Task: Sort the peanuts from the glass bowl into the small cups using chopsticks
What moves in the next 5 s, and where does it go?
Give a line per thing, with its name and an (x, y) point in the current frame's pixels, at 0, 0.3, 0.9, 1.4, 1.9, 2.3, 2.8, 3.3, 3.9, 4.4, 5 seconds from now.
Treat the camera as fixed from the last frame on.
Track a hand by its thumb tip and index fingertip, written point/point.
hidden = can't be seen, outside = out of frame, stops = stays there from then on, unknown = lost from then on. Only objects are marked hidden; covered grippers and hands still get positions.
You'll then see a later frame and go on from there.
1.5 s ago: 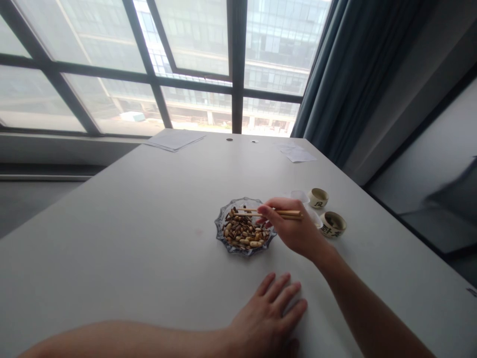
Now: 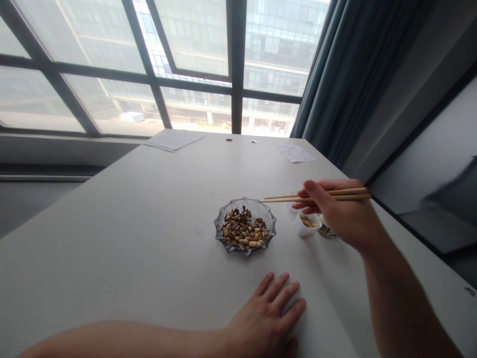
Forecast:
pair of wooden chopsticks: (318, 197) (270, 209) (270, 208) (365, 201) (324, 197) (266, 215) (265, 214) (263, 215) (345, 194) (360, 199) (267, 220)
peanut in shell: hidden hidden hidden hidden hidden hidden hidden (233, 215) (281, 200) hidden hidden
right hand: (301, 182)/(299, 193) (262, 200)/(260, 212) (264, 195)/(263, 207) (342, 185)/(346, 195) (307, 184)/(305, 194) (256, 208)/(257, 219) (255, 208)/(255, 219) (253, 211)/(252, 221) (327, 176)/(326, 186) (335, 186)/(341, 194) (256, 214)/(256, 227)

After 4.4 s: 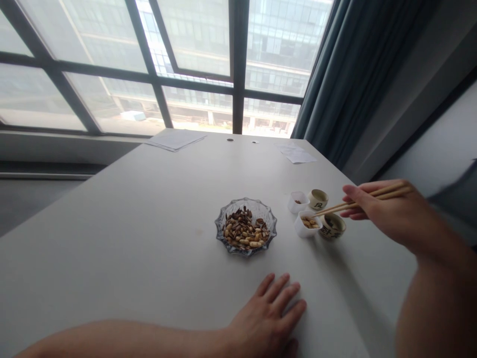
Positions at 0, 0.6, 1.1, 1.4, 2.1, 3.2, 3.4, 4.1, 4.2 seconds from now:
pair of wooden chopsticks: (361, 201) (268, 220) (311, 204) (371, 203) (277, 216) (350, 186) (364, 184) (287, 219) (286, 220)
peanut in shell: hidden hidden (255, 203) (306, 211) hidden hidden hidden hidden hidden
small brown nut: hidden hidden hidden hidden hidden (300, 189) (322, 188) hidden hidden
right hand: (336, 188)/(342, 195) (257, 215)/(257, 228) (296, 191)/(292, 201) (343, 186)/(343, 195) (265, 209)/(263, 221) (334, 172)/(333, 182) (352, 169)/(353, 179) (270, 211)/(273, 220) (267, 213)/(270, 222)

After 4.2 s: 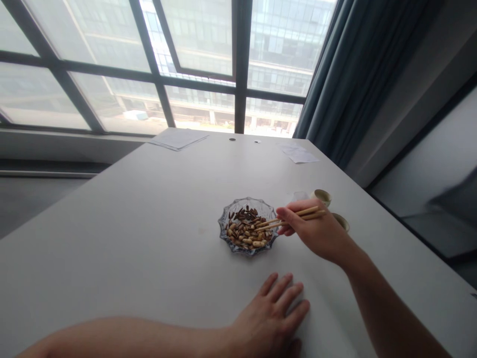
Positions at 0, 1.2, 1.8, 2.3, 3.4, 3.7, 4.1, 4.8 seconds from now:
pair of wooden chopsticks: (291, 220) (331, 199) (362, 184) (293, 215) (363, 182) (316, 208) (295, 218) (373, 186)
right hand: (272, 212)/(275, 222) (316, 182)/(311, 195) (349, 167)/(346, 178) (279, 210)/(280, 220) (355, 163)/(350, 178) (303, 194)/(301, 206) (281, 209)/(281, 220) (363, 168)/(362, 182)

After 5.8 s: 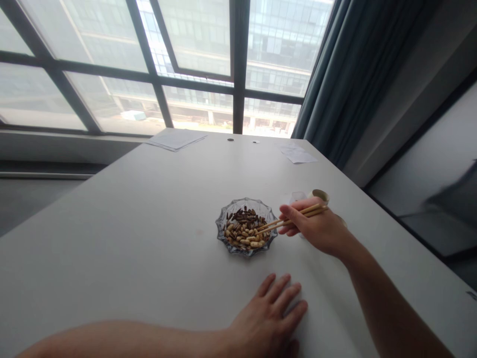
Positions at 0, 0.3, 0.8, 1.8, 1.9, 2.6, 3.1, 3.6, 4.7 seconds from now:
pair of wooden chopsticks: (292, 219) (292, 219) (365, 189) (266, 230) (265, 230) (359, 187) (328, 192) (269, 228) (269, 232)
right hand: (277, 208)/(279, 221) (279, 204)/(281, 219) (348, 170)/(345, 185) (254, 228)/(255, 241) (253, 228)/(256, 243) (347, 170)/(345, 181) (318, 177)/(314, 188) (258, 218)/(258, 232) (255, 222)/(258, 237)

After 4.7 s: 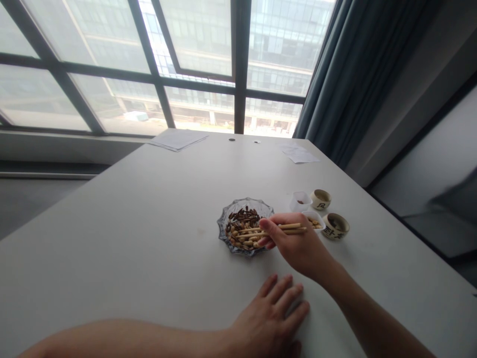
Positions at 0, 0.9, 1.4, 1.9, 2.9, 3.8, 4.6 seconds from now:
pair of wooden chopsticks: (271, 232) (331, 197) (361, 184) (269, 230) (268, 230) (273, 227) (357, 185)
right hand: (257, 222)/(260, 237) (317, 183)/(314, 193) (348, 167)/(344, 179) (258, 229)/(257, 240) (257, 226)/(258, 241) (263, 217)/(262, 230) (344, 170)/(342, 180)

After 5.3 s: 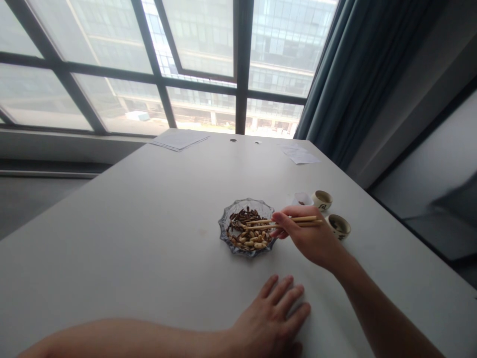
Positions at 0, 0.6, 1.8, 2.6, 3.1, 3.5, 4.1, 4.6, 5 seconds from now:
pair of wooden chopsticks: (282, 223) (360, 203) (290, 217) (350, 191) (318, 203) (288, 218) (351, 191) (296, 216) (292, 215)
right hand: (268, 216)/(271, 229) (338, 187)/(336, 195) (278, 205)/(280, 222) (339, 173)/(338, 185) (307, 190)/(305, 201) (275, 211)/(277, 222) (336, 177)/(336, 186) (282, 212)/(283, 221) (281, 208)/(280, 218)

